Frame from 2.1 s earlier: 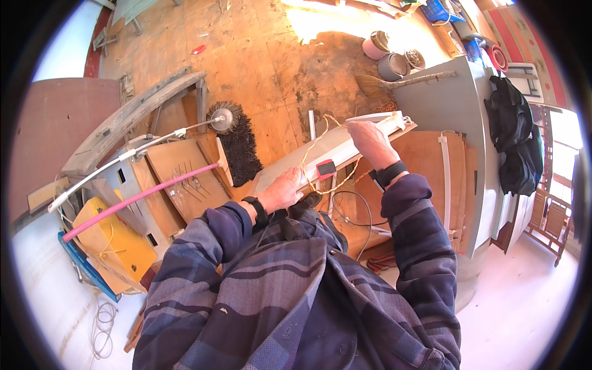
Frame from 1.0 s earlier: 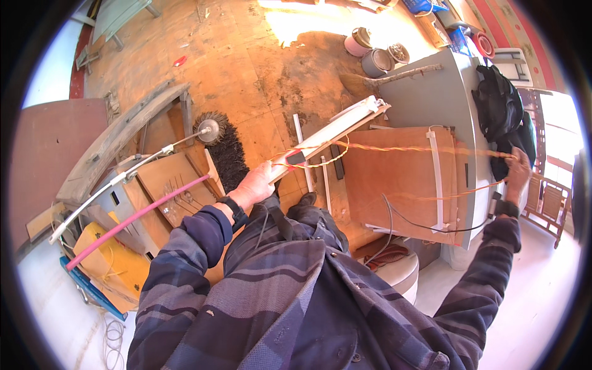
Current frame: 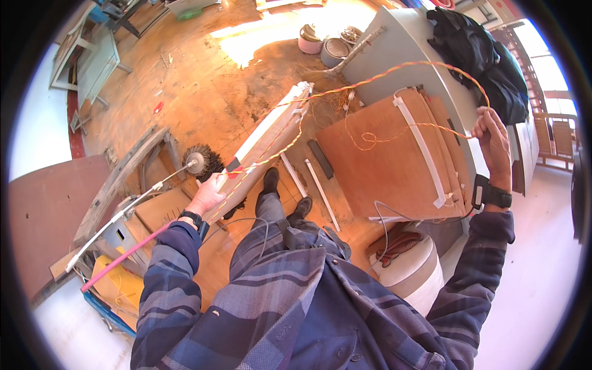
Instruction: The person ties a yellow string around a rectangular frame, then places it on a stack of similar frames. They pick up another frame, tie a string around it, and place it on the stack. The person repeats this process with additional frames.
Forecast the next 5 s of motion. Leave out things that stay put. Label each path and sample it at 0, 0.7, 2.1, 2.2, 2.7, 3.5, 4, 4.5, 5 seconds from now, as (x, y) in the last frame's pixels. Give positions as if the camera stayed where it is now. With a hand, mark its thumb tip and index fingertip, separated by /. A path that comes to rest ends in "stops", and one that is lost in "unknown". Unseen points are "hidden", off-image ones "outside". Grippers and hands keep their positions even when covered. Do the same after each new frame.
rectangular wooden panel with white light strips: (259, 151) (264, 150) (271, 166) (273, 169) (283, 176) (291, 172) (295, 172) (293, 178) (295, 179)
yellow and red twisted wire: (388, 71) (250, 124) (246, 143) (247, 149) (257, 157) (267, 142) (265, 139) (258, 148) (266, 140)
loose white light tube: hidden hidden (274, 168) (276, 171) (301, 183) (304, 183) (298, 188) (303, 202) (300, 202)
left hand: (225, 194)/(220, 176) (235, 205)/(230, 181) (250, 205)/(250, 197) (254, 202)/(254, 202) (274, 202)/(273, 214) (265, 211)/(260, 220) (246, 203)/(243, 216) stops
right hand: (487, 111)/(477, 108) (348, 96)/(349, 99) (334, 102)/(335, 115) (330, 102)/(334, 114) (341, 109)/(348, 111) (367, 114)/(363, 115) (342, 136)/(339, 135) (326, 143)/(328, 143) (335, 186)/(336, 187)

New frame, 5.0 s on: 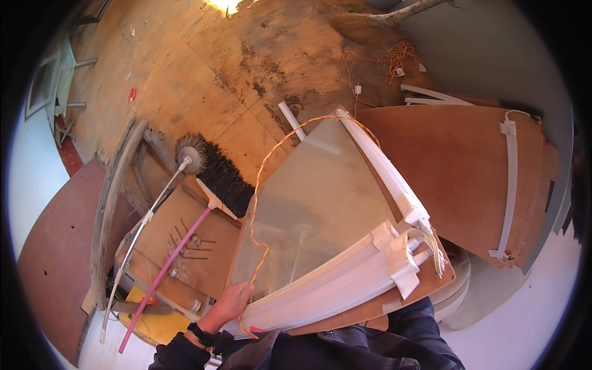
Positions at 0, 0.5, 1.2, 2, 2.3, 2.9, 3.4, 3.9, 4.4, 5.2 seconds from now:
rectangular wooden panel with white light strips: (324, 227) (313, 227) (308, 231) (311, 227) (299, 225) (256, 195) (240, 193) (276, 222) (286, 259) (255, 256)
yellow and red twisted wire: (276, 148) (318, 160) (376, 184) (304, 135) (306, 153) (357, 119) (245, 210) (230, 275) (265, 269) (273, 209)
loose white light tube: (328, 271) (303, 249) (310, 248) (301, 262) (267, 271) hidden hidden hidden hidden hidden
left hand: (252, 286)/(247, 297) (249, 278)/(244, 287) (246, 269)/(241, 278) (236, 274)/(234, 288) (229, 274)/(226, 288) (219, 265)/(217, 270) (219, 259)/(215, 257) (221, 268)/(222, 254) (242, 324)/(235, 273) (214, 286)/(202, 254)
right hand: (379, 210)/(380, 206) (375, 314)/(378, 317) (447, 339)/(443, 337) (389, 175)/(386, 173) (375, 162)/(376, 161) (351, 148)/(356, 136) (300, 197)/(298, 195) (300, 248)/(301, 239) (289, 283)/(290, 279) (288, 289)/(290, 287)

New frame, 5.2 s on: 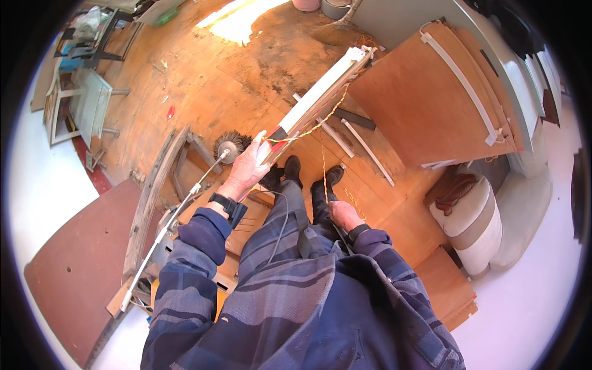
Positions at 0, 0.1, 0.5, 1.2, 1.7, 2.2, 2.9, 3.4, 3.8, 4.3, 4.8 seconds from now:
rectangular wooden panel with white light strips: (301, 120) (299, 121) (276, 134) (287, 155) (290, 166) (281, 180) (289, 170) (292, 164) (289, 167) stops
yellow and red twisted wire: (305, 134) (305, 136) (289, 153) (275, 192) (265, 205) (270, 188) (260, 120) (259, 129) (268, 161) (282, 170) (281, 170)
left hand: (270, 166)/(263, 131) (267, 167)/(260, 134) (248, 183)/(240, 158) (279, 204)/(270, 178) (302, 214)/(287, 181) (297, 193)/(296, 195) (288, 187)/(291, 192) (285, 187)/(290, 188) (285, 188)/(290, 191) (286, 186)/(289, 189) (287, 184)/(290, 186)
right hand: (330, 209)/(332, 211) (326, 209)/(329, 212) (328, 230)/(330, 233) (282, 223)/(288, 223) (280, 216)/(290, 209) (240, 174)/(246, 164) (231, 39)/(237, 28) unknown

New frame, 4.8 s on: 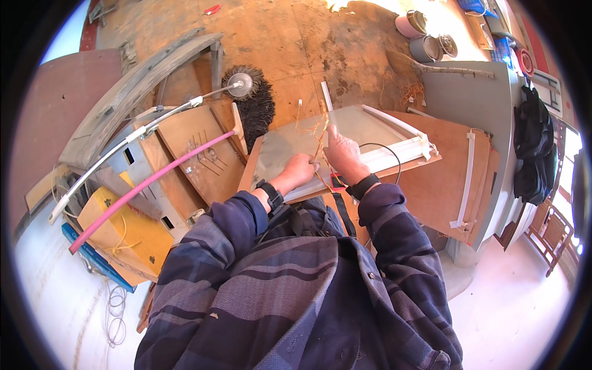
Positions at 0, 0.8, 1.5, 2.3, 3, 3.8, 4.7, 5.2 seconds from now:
rectangular wooden panel with white light strips: (328, 146) (329, 145) (329, 147) (339, 147) (338, 147) (342, 153) (343, 148) (337, 147)
yellow and red twisted wire: (320, 148) (320, 152) (324, 154) (321, 163) (313, 156) (335, 198) (393, 233) (383, 146)
left hand: (319, 165)/(316, 166) (318, 163)/(314, 166) (319, 162)/(315, 157) (314, 175)/(312, 170) (309, 166)/(306, 158) (314, 166)/(314, 156) (316, 191)/(327, 160) (334, 182)/(323, 167)
right hand: (329, 150)/(325, 128) (331, 155)/(332, 154) (330, 149)/(323, 147) (367, 241)/(369, 232) (313, 175)/(318, 172) (290, 244)/(307, 239) (412, 263)/(429, 251) (424, 82)/(414, 65)

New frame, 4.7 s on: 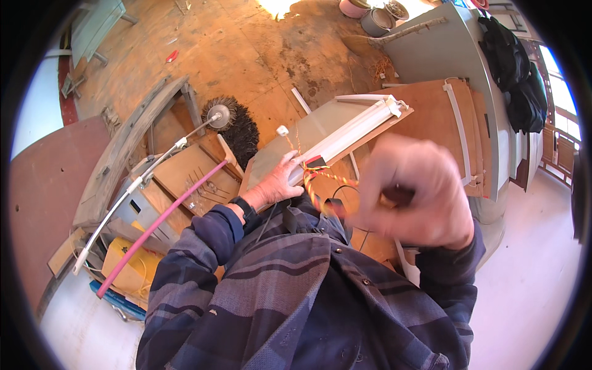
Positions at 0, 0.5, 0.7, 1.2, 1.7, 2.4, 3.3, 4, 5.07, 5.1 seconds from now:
rectangular wooden panel with white light strips: (316, 141) (310, 141) (307, 144) (313, 140) (313, 144) (312, 139) (317, 131) (319, 135) (307, 149) (306, 149)
yellow and red twisted wire: (316, 185) (312, 117) (297, 124) (277, 127) (295, 157) (292, 163) (287, 149) (331, 162) (297, 169) (296, 169)
loose white light tube: hidden hidden hidden (326, 140) (323, 148) hidden hidden hidden (260, 167) (259, 168)
left hand: (304, 189)/(305, 157) (318, 175)/(303, 164) (323, 170)/(308, 162) (291, 157)/(293, 164) (287, 168)/(284, 175) (293, 165)/(298, 166) (287, 147)/(289, 154) (277, 158)/(279, 162) (247, 188)/(249, 187) (246, 188)/(249, 188)
right hand: (358, 213)/(368, 192) (323, 44)/(309, 35) (274, 62)/(258, 56) (318, 73)/(318, 71) (318, 126)/(320, 125) (298, 161)/(297, 163) (283, 175)/(293, 176) (315, 218)/(329, 211) (333, 174)/(338, 175) (333, 173)/(339, 175)

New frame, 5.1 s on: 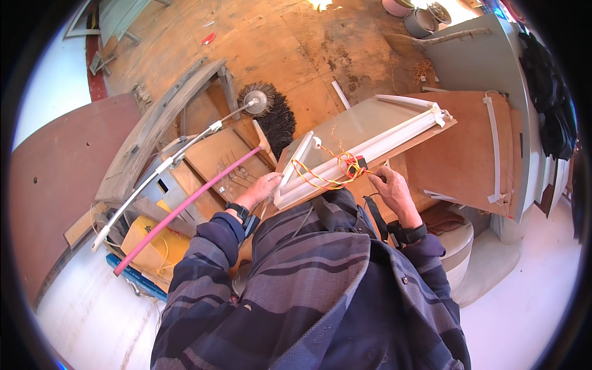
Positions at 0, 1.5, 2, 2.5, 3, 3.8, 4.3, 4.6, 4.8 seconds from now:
yellow and red twisted wire: (338, 169) (338, 169) (340, 168) (341, 167) (332, 160) (332, 160) (332, 160) (338, 163) (357, 164)
loose white light tube: (296, 160) (275, 172) (274, 174) (275, 169) (302, 144) (272, 169) (269, 169) (272, 168) (275, 166)
left hand: (280, 180)/(283, 179) (265, 187)/(266, 187) (267, 185)/(269, 192) (273, 192)/(267, 196) (273, 184)/(273, 179) (262, 183)/(264, 185) (262, 182)/(270, 190) (270, 186)/(274, 191) (276, 185)/(279, 190)
right hand: (372, 177)/(377, 178) (373, 178)/(377, 180) (372, 179)/(376, 183) (373, 180)/(376, 184) (373, 184)/(376, 187) (370, 189)/(373, 189) (370, 147)/(381, 152) (369, 139)/(378, 142) (389, 144)/(393, 147)

